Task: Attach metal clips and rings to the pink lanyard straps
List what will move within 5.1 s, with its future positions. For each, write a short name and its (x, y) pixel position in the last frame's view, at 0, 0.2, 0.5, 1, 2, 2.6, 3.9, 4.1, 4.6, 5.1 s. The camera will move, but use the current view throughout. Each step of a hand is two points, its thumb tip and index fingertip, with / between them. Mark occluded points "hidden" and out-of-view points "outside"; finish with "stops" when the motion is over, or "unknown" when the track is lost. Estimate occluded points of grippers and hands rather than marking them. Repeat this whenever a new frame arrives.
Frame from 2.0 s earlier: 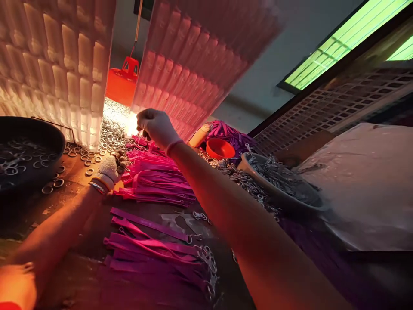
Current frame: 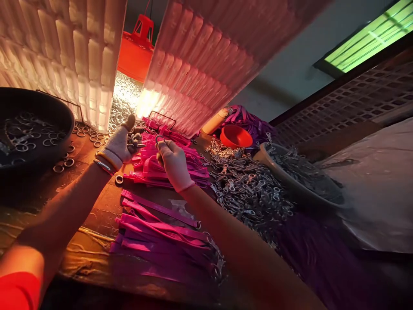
handful of metal rings: (134, 140) (118, 125) (118, 137) (106, 154) (172, 204) hidden hidden (161, 196) (171, 210) (183, 224)
pink lanyard strap: (158, 209) hidden hidden hidden (180, 190) (191, 211) (185, 215) (204, 254) stops
pink lanyard strap: hidden hidden hidden hidden hidden hidden (219, 218) (219, 218) (219, 218) (208, 212)
left hand: (136, 120)/(141, 127) (115, 115)/(124, 113) (119, 129)/(123, 124) (105, 141)/(110, 140) (188, 188)/(177, 197) (198, 207)/(188, 214) unknown
right hand: (156, 146)/(154, 156) (134, 180)/(135, 183) (132, 177)/(137, 182) (149, 171)/(144, 179) (195, 200)/(187, 192) (201, 204)/(195, 200) (204, 243)/(213, 242) (213, 225)/(217, 224) (215, 200)/(210, 198) (204, 210)/(189, 204)

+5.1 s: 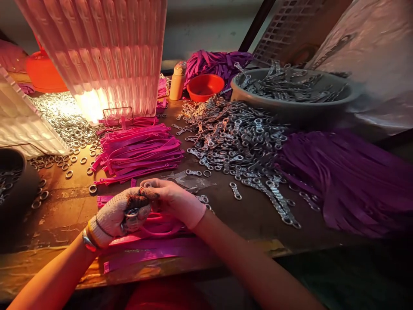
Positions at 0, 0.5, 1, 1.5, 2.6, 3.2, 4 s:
handful of metal rings: (132, 212) (122, 218) hidden hidden hidden hidden hidden
pink lanyard strap: (145, 192) (137, 191) (130, 190) (132, 188) (168, 199) (143, 184) (142, 174)
left hand: (150, 196)/(151, 203) (134, 196)/(138, 195) (144, 206)/(138, 215) (140, 200)/(135, 209) unknown
right hand: (142, 192)/(142, 190) (143, 187)/(147, 180) (143, 203)/(138, 194) (145, 201)/(146, 203) (195, 192)/(192, 186) (166, 203)/(157, 197) (164, 202)/(158, 195)

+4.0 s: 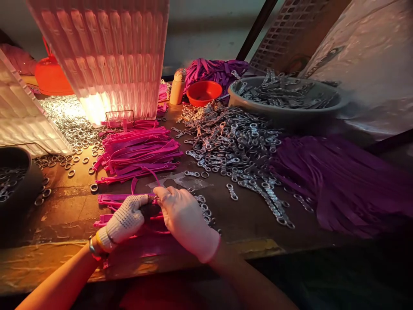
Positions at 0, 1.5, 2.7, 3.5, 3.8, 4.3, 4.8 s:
pink lanyard strap: (142, 172) (157, 205) hidden hidden hidden hidden hidden
pink lanyard strap: hidden (154, 215) (141, 212) (150, 216) (154, 213) (149, 210) (140, 212)
left hand: (159, 207)/(157, 214) (127, 218)/(133, 224) unknown
right hand: (163, 199)/(157, 193) (191, 173)/(188, 170) (164, 216)/(158, 217) (156, 207)/(147, 200) (156, 210)/(160, 214) (151, 207)/(156, 217) (140, 203)/(142, 214)

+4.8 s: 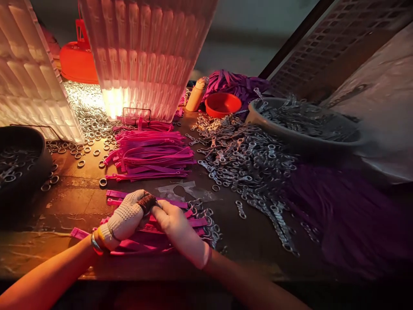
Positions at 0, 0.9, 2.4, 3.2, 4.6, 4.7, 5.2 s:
handful of metal rings: hidden (141, 209) hidden hidden hidden (152, 205) (170, 217)
pink lanyard strap: (153, 215) (165, 220) hidden hidden hidden hidden hidden
pink lanyard strap: hidden hidden (150, 263) (138, 261) (142, 234) (142, 234) hidden
left hand: (154, 198)/(148, 208) (152, 193)/(154, 193) (160, 201)/(154, 212) (171, 221)/(164, 225) unknown
right hand: (153, 206)/(152, 217) (175, 162)/(176, 163) (172, 208)/(164, 201) (172, 210)/(168, 207) (212, 205)/(224, 206) (238, 199)/(246, 202) (221, 202)/(216, 199)

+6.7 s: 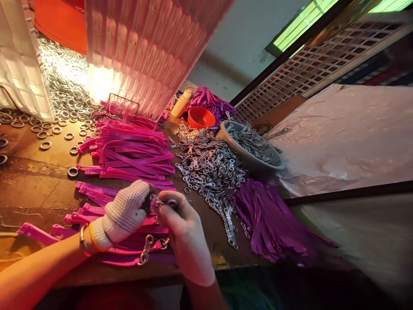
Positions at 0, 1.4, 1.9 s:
handful of metal rings: (148, 205) (141, 220) (148, 222)
metal ring: (170, 204) (156, 219) (156, 219)
left hand: (147, 201)/(152, 195) (164, 214)/(152, 226) (160, 218)/(150, 222)
right hand: (161, 208)/(160, 201) (159, 219)/(149, 208) (163, 218)/(161, 230)

